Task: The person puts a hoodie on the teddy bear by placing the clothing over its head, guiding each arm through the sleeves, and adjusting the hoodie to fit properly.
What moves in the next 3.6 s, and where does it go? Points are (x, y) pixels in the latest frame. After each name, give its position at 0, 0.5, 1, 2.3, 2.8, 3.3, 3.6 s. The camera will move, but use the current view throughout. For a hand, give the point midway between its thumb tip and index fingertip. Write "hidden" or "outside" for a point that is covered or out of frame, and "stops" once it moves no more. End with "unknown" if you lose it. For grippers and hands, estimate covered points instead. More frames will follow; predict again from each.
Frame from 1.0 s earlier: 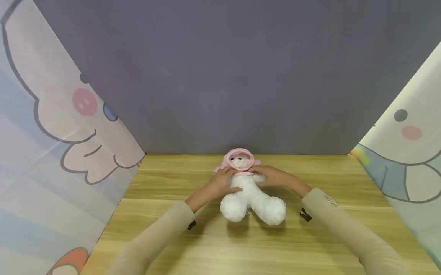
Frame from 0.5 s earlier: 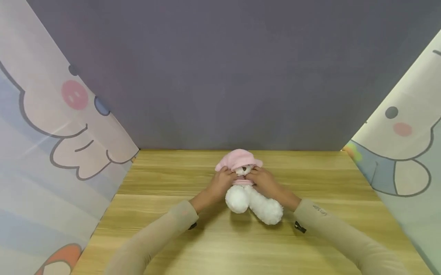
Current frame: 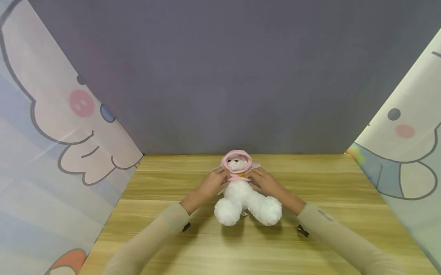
white teddy bear: (241, 191) (235, 193) (232, 191) (233, 193) (232, 184) (222, 197) (221, 196)
pink hoodie: (238, 170) (232, 173) (229, 171) (226, 162) (227, 146) (222, 161) (229, 162)
left hand: (228, 184) (223, 188) (215, 189) (225, 184) (230, 176) (197, 164) (220, 165)

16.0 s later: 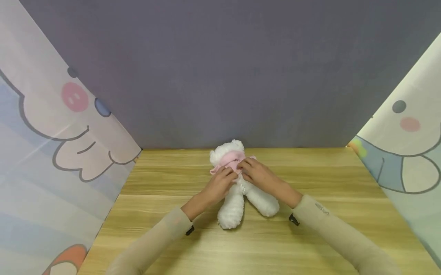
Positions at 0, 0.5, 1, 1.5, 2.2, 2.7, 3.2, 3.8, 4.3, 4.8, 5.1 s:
pink hoodie: (231, 162) (233, 163) (237, 170) (237, 172) (238, 168) (238, 172) stops
left hand: (236, 183) (239, 180) (237, 191) (229, 189) (236, 188) (237, 192) (228, 194) (222, 193) (222, 184) (218, 186) (218, 179)
right hand: (240, 174) (241, 173) (246, 172) (250, 181) (251, 182) (250, 186) (250, 190) (251, 190) (252, 189) (255, 191) (253, 189)

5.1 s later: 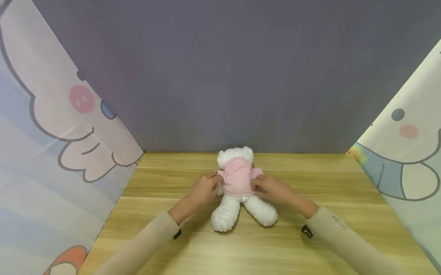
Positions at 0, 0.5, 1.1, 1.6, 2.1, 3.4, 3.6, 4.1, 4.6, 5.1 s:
left hand: (220, 183) (234, 168) (229, 159) (232, 193) (221, 208) (230, 172) (227, 166) (237, 172) (234, 158) (218, 189)
right hand: (255, 193) (235, 184) (238, 195) (251, 192) (257, 199) (244, 194) (241, 199) (241, 201) (245, 205) (249, 183)

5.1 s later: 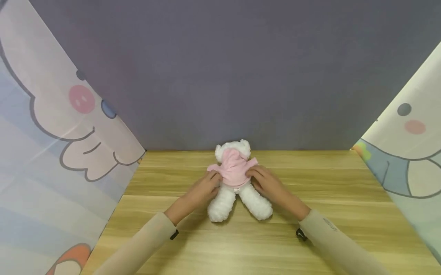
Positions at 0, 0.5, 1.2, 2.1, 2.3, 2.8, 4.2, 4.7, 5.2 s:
white teddy bear: (235, 180) (235, 173) (235, 173) (237, 173) (238, 173) (238, 176) (248, 187) (253, 183) (242, 185)
pink hoodie: (234, 169) (234, 163) (235, 164) (239, 163) (240, 164) (239, 167) (246, 172) (238, 170) (241, 166)
left hand: (219, 187) (221, 175) (218, 177) (237, 174) (237, 175) (235, 182) (239, 190) (242, 190) (220, 173)
right hand: (250, 181) (249, 176) (252, 178) (257, 170) (257, 170) (252, 173) unknown

